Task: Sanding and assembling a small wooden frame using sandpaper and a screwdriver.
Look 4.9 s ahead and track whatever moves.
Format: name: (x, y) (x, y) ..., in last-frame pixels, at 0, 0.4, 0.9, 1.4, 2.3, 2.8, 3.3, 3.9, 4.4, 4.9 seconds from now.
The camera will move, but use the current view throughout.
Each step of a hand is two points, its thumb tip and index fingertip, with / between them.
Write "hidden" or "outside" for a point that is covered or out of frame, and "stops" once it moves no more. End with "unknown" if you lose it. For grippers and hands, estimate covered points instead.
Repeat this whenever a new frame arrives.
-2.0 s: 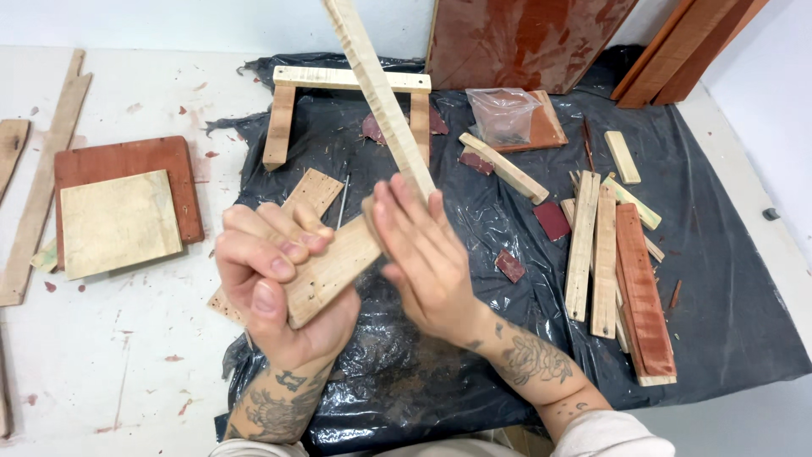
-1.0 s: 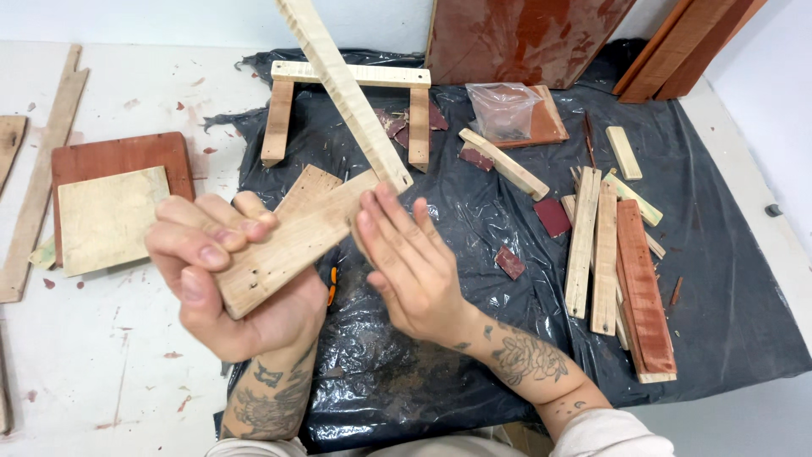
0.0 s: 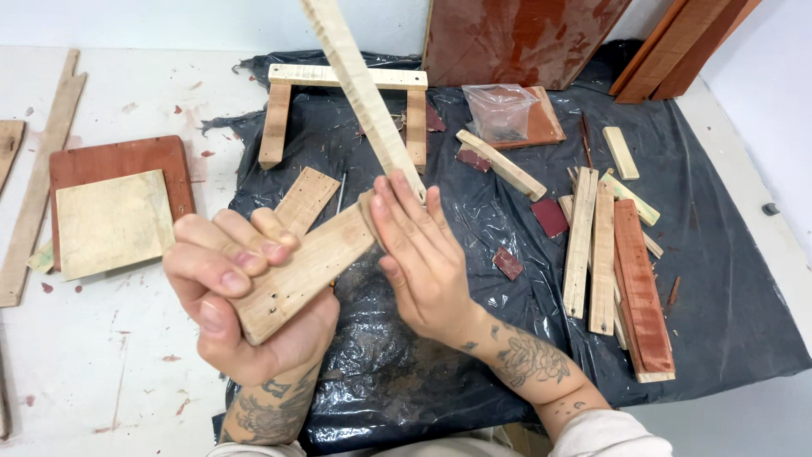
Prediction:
U-shaped pale wooden frame: (354, 79) (374, 83) (400, 93) (354, 79) (363, 85) (338, 73) (374, 92) (341, 83) stops
maroon sandpaper piece with tan backing: (370, 216) (362, 244) (360, 251) (373, 197) (361, 256) (370, 189) (375, 246) (376, 296) (374, 209) (380, 266)
left hand: (216, 301)/(245, 283) (249, 270)/(270, 265) (271, 275)/(294, 270) (230, 290)/(256, 271) (323, 250)/(335, 244) (285, 257)/(294, 252) (367, 274)/(371, 263) (366, 347)/(359, 318) (281, 358)/(305, 336) (376, 295)/(383, 281)
right hand: (389, 263)/(376, 203) (381, 287)/(366, 227) (388, 295)/(369, 234) (392, 234)/(378, 181) (392, 304)/(370, 239) (389, 225)/(373, 177) (409, 298)/(384, 234) (404, 333)/(374, 268) (395, 255)/(379, 196) (419, 321)/(388, 255)

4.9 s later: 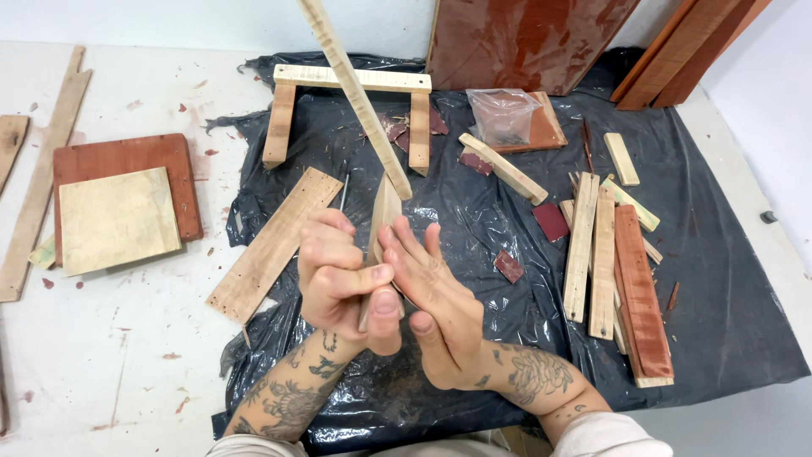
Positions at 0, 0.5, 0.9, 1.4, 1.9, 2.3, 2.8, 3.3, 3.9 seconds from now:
U-shaped pale wooden frame: (350, 84) (346, 86) (392, 101) (532, 194) (571, 215) (600, 224) (455, 253) (455, 319) (458, 350)
maroon sandpaper piece with tan backing: (384, 264) (367, 236) (531, 196) (663, 231) (603, 256) (611, 275) (550, 236) (572, 177) hidden
left hand: (380, 293)/(387, 279) (317, 306)/(322, 295) (155, 275)/(189, 273) (232, 174)/(251, 191) (261, 170)/(332, 173) (464, 253)/(466, 201) (383, 273)/(386, 223) (419, 303)/(435, 262) (453, 345)/(452, 317)
right hand: (422, 319)/(392, 253) (393, 277)/(373, 220) (565, 219)/(515, 180) (695, 187)/(663, 217) (661, 267)/(598, 252) (650, 308)/(602, 265) (601, 259)/(537, 224) (531, 246)/(533, 184) (474, 284)/(479, 234)

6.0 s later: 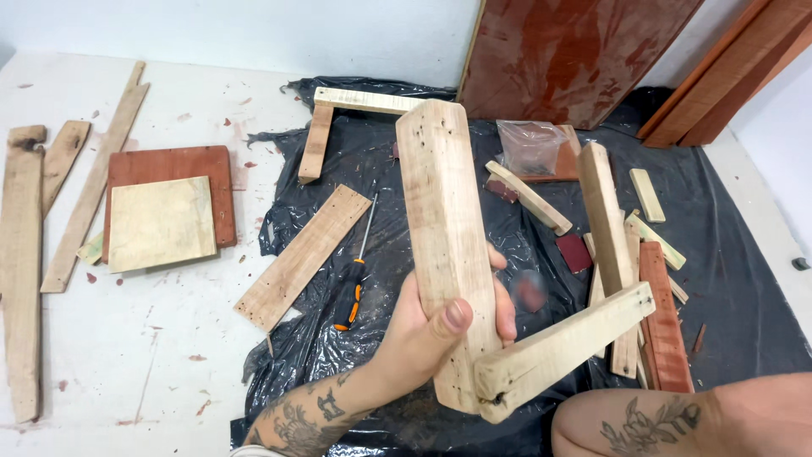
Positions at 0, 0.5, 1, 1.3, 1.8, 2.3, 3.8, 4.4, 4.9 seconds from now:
U-shaped pale wooden frame: (571, 343) (532, 318) (475, 282) (466, 279) (376, 232) (362, 236) (268, 204) (256, 206) (304, 231)
maroon sandpaper piece with tan backing: hidden (794, 240) (673, 281) (655, 294) (471, 300) (550, 204) (413, 254) (401, 256) hidden
left hand: (465, 307)/(503, 265) (345, 232)/(413, 225) (277, 170)/(341, 182) (225, 194)/(362, 155) (381, 205)/(400, 244) (371, 202)/(369, 243) (299, 209)/(296, 229) (285, 211)/(286, 232) (298, 200)/(298, 230)

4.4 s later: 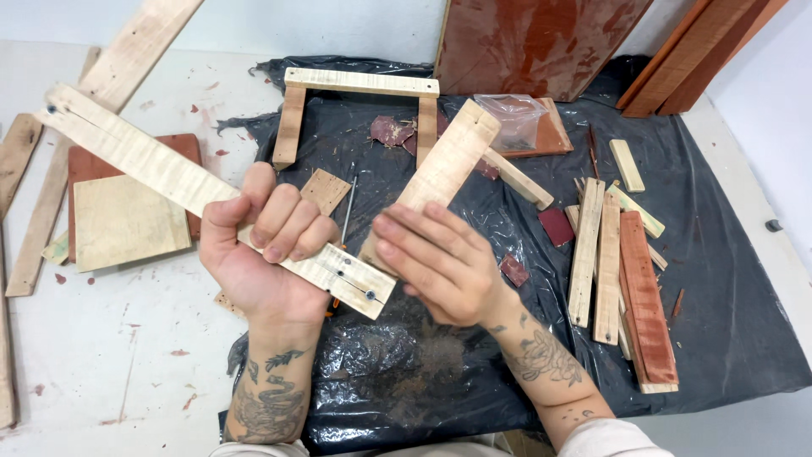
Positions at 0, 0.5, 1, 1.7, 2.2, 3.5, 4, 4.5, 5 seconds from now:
U-shaped pale wooden frame: (213, 199) (271, 223) (286, 224) (258, 307) (292, 213) (444, 203) (443, 194) (474, 221) (442, 202)
maroon sandpaper piece with tan backing: (376, 244) hidden hidden (411, 251) (408, 237) (566, 232) (552, 216) (518, 227) (465, 212)
left hand: (245, 203)/(249, 225) (261, 191)/(265, 222) (283, 197)/(285, 226) (394, 295)/(368, 299) (383, 271)/(373, 263) (461, 239)/(450, 199) (412, 220)/(435, 254) (442, 223)/(495, 225) (423, 201)/(470, 196)
right hand: (408, 291)/(378, 243) (404, 287)/(398, 281) (475, 262)/(483, 210) (381, 291)/(395, 235) (398, 259)/(389, 221) (589, 250)/(548, 205) (531, 284)/(526, 242) (495, 271)/(502, 243) (442, 244)/(440, 224)

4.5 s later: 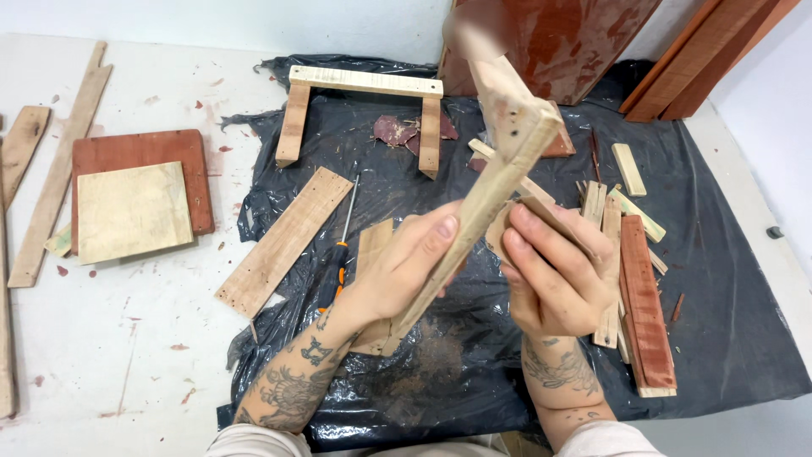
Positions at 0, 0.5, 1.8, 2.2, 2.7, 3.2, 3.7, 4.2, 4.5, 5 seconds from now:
U-shaped pale wooden frame: (475, 218) (443, 199) (324, 176) (369, 200) (401, 208) (445, 256) (441, 252) (460, 189) (487, 183) (471, 203)
maroon sandpaper piece with tan backing: (518, 225) (466, 210) (368, 324) (355, 349) (432, 259) (485, 305) (482, 299) (584, 182) (534, 180) (465, 176)
left hand: (443, 219)/(495, 223) (424, 199)/(471, 194) (386, 205)/(361, 213) (422, 236)/(408, 219) (180, 164)/(361, 147) (360, 229)/(367, 163) (366, 202)/(358, 149) (303, 194)/(269, 139) (340, 201)/(311, 153) (413, 250)/(375, 191)
right hand: (494, 268)/(502, 240) (443, 241)/(441, 221) (382, 344)/(361, 340) (368, 355)/(347, 352) (434, 270)/(423, 265) (482, 315)/(476, 311) (478, 307)/(470, 302) (593, 226)/(585, 210) (455, 232)/(456, 211) (467, 200)/(453, 182)

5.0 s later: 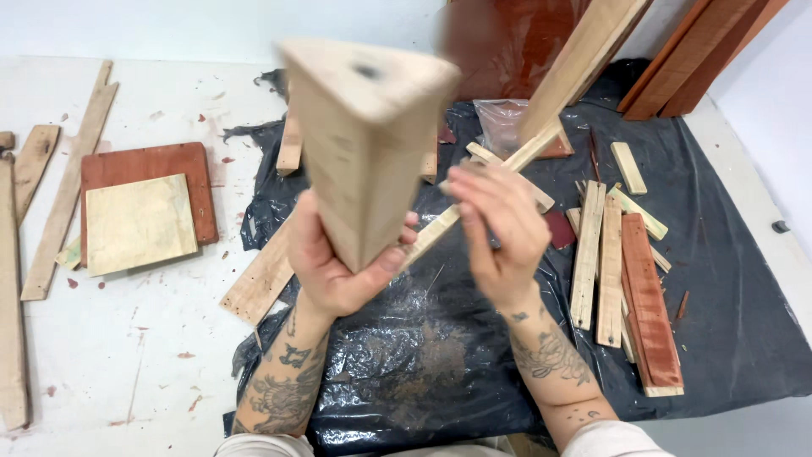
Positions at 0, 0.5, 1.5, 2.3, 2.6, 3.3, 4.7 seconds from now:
U-shaped pale wooden frame: (463, 206) (470, 225) (393, 256) (390, 248) (403, 241) (462, 268) (445, 211)
maroon sandpaper piece with tan backing: (457, 180) (481, 173) (423, 204) (397, 232) (438, 186) (485, 226) (493, 440)
left hand: (408, 254)/(369, 197) (387, 251)/(358, 192) (121, 332)/(139, 296) (194, 395)/(202, 354) (135, 430)/(155, 358) (335, 297)/(300, 266) (371, 220)/(332, 210)
right hand: (460, 203)/(446, 186) (494, 181)/(480, 172) (428, 194)/(426, 208) (398, 256)/(389, 248) (450, 179)/(440, 183) (519, 214)/(511, 202) (535, 401)/(530, 431)

